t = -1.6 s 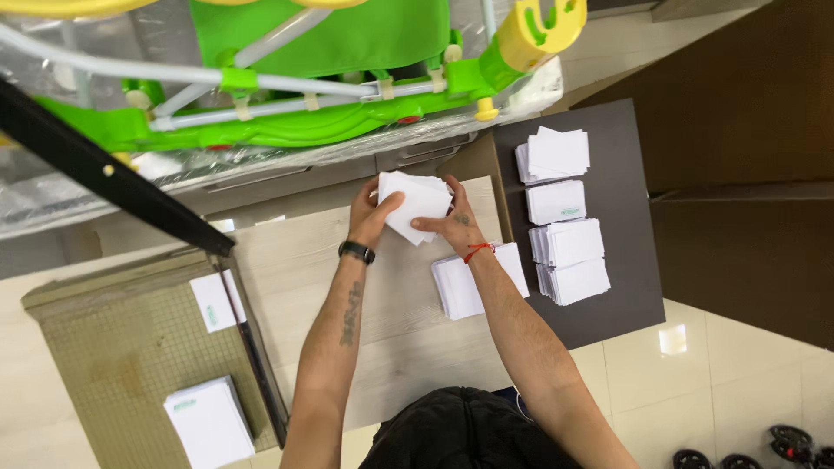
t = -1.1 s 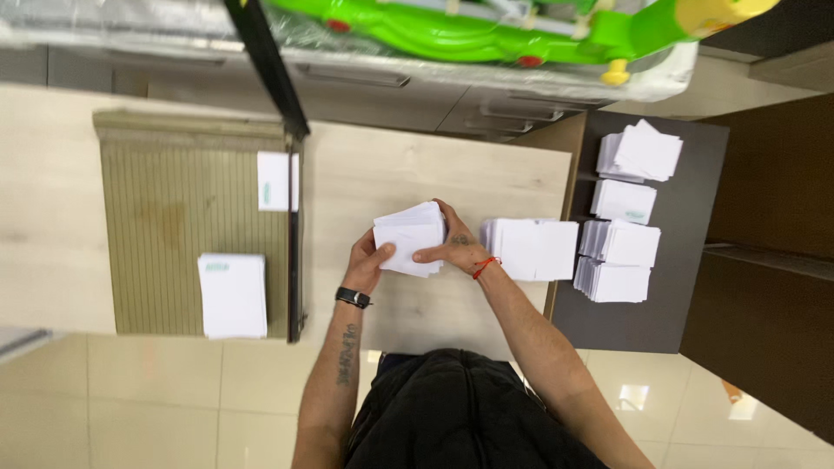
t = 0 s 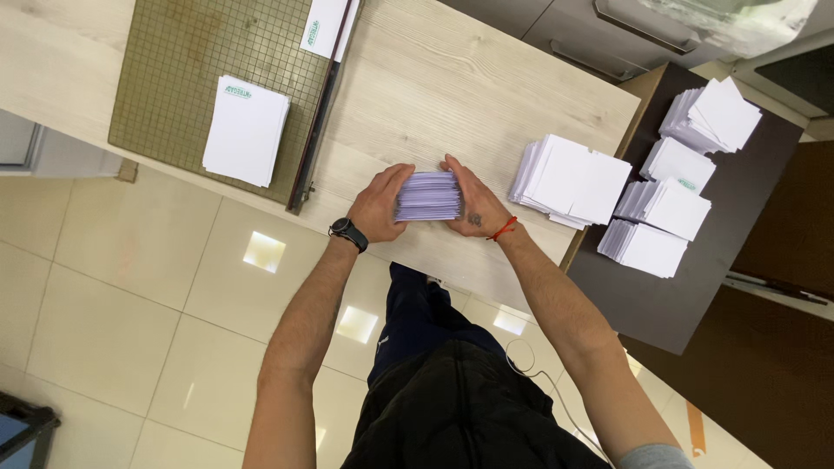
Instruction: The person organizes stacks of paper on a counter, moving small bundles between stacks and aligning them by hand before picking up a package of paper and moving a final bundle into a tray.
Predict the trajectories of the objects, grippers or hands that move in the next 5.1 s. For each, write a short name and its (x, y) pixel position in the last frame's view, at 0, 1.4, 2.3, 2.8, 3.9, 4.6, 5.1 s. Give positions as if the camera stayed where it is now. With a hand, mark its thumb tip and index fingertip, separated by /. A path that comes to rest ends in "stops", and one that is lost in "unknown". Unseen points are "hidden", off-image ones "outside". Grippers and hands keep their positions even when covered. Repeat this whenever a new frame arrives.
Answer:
stack of small white papers: (427, 197) (444, 208) (454, 199) (448, 200) (595, 322) (611, 293) (611, 289)
left hand: (406, 222)/(415, 169) (429, 214)/(437, 169) (427, 212)/(441, 174) (425, 223)/(438, 177) (592, 317)/(581, 281) (609, 288)/(576, 254) (611, 283)/(574, 252)
right hand: (440, 223)/(445, 157) (445, 230)/(445, 165) (448, 227)/(456, 168) (444, 228)/(450, 175) (604, 340)/(611, 306) (627, 309)/(640, 279) (625, 302)/(642, 273)

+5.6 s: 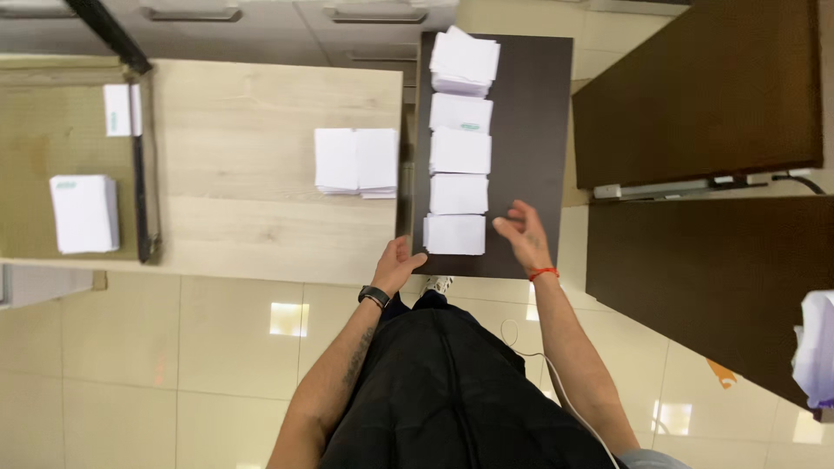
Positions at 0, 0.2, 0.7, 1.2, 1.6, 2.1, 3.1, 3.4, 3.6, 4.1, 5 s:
stack of small white papers: (336, 160) (336, 160) (334, 161) (345, 166) (349, 187) (338, 214) (371, 265) (375, 271) (379, 280) (391, 299) (552, 199)
left hand: (427, 253)/(402, 240) (398, 252)/(375, 234) (330, 157)/(326, 111) (333, 171)/(353, 135) (331, 188)/(349, 154) (325, 217)/(321, 177) (374, 271)/(344, 247) (376, 278)/(348, 256) (383, 289)/(358, 266) (391, 311)/(378, 282) (559, 209)/(527, 198)
right hand: (490, 221)/(512, 203) (473, 213)/(481, 195) (331, 223)/(348, 220) (315, 182)/(344, 200) (326, 188)/(347, 205) (328, 207)/(344, 222) (361, 259)/(377, 255) (364, 266)/(384, 262) (368, 277)/(390, 272) (376, 300)/(393, 290) (557, 213)/(548, 180)

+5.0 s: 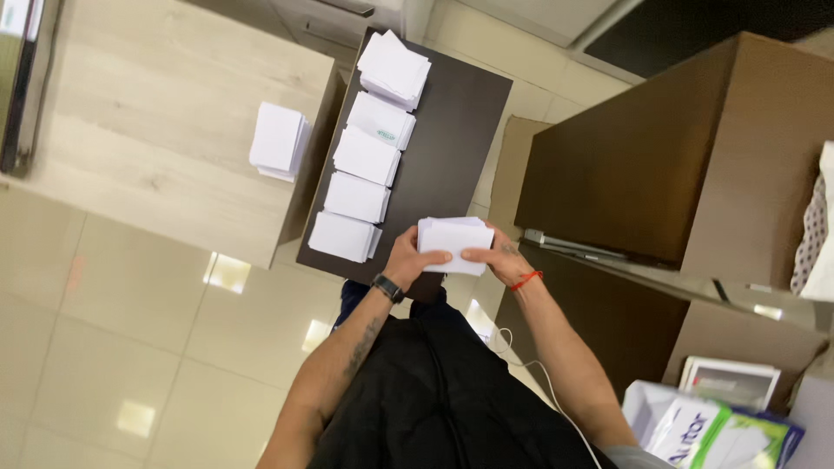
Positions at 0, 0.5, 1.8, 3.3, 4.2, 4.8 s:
stack of small white papers: (455, 245) (455, 163) (437, 145) stops
stack of small white papers: (279, 139) (279, 139) (279, 139) (269, 165) (243, 248) (249, 280)
left hand: (456, 257)/(436, 236) (446, 261)/(423, 253) (340, 274)/(352, 259) (244, 255)/(258, 250) (255, 250)/(248, 248) (255, 280)/(245, 280)
right hand: (448, 261)/(455, 226) (451, 165)/(465, 157) (450, 134)/(479, 128) (258, 165)/(282, 136) (211, 254)/(241, 219) (228, 279)/(250, 245)

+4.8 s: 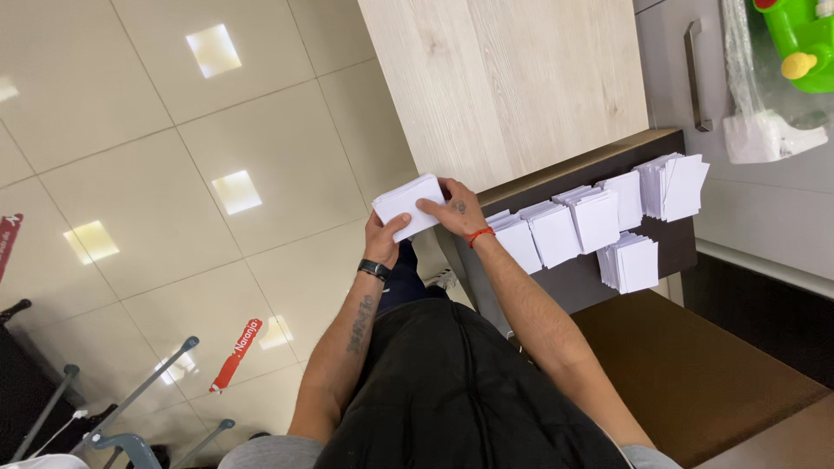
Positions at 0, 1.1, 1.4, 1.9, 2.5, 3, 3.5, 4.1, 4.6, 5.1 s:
stack of small white papers: (409, 206) (576, 322) (578, 287) (574, 273) (573, 266) (580, 277) stops
left hand: (416, 213)/(397, 196) (578, 322)/(558, 285) (588, 291)/(556, 265) (585, 278)/(555, 262) (577, 270)/(533, 247) (552, 280)/(522, 270) (547, 353)/(547, 348) outside outside outside
right hand: (413, 201)/(437, 181) (578, 320)/(582, 310) (577, 283)/(575, 282) (575, 271)/(569, 278) (578, 267)/(571, 277) (594, 296)/(585, 299) (559, 407)/(546, 392) outside outside outside

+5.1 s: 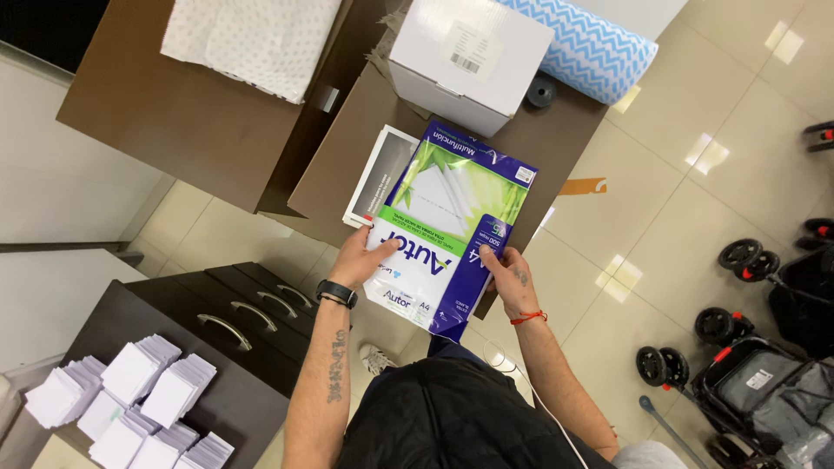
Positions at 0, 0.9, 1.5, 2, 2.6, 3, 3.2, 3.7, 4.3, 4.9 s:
Autor A4 paper package: (450, 228) (377, 339) outside outside outside outside outside outside outside outside
left hand: (406, 248)/(392, 241) (330, 394)/(322, 366) outside outside outside outside outside outside outside outside
right hand: (479, 246)/(486, 252) (375, 374)/(393, 356) outside outside outside outside outside outside outside outside

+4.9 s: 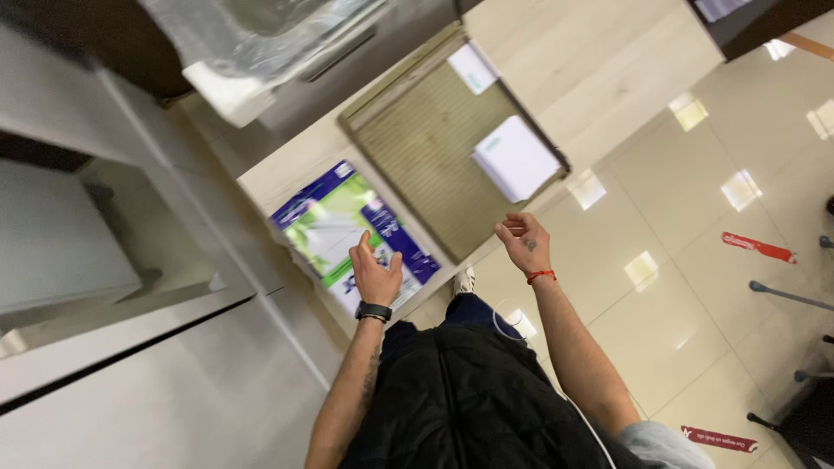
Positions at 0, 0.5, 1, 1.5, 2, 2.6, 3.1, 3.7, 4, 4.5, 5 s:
stack of larger white sheets with green logo: (517, 159) (522, 153) (537, 166) (558, 198) (562, 203) (606, 133) (629, 42) outside outside outside outside
left hand: (400, 256)/(369, 231) (499, 142)/(472, 121) (525, 164)/(497, 144) (546, 196)/(516, 181) (554, 201)/(513, 192) (588, 145)/(563, 137) (614, 71)/(567, 81) (595, 97)/(572, 107) (598, 92)/(577, 102) (599, 97)/(577, 107) (594, 109)/(574, 114)
right hand: (496, 227)/(508, 216) (545, 188)/(539, 204) (553, 183)/(537, 205) (554, 201)/(551, 202) (563, 204)/(568, 193) (610, 134)/(610, 125) (636, 43)/(630, 39) outside outside outside outside

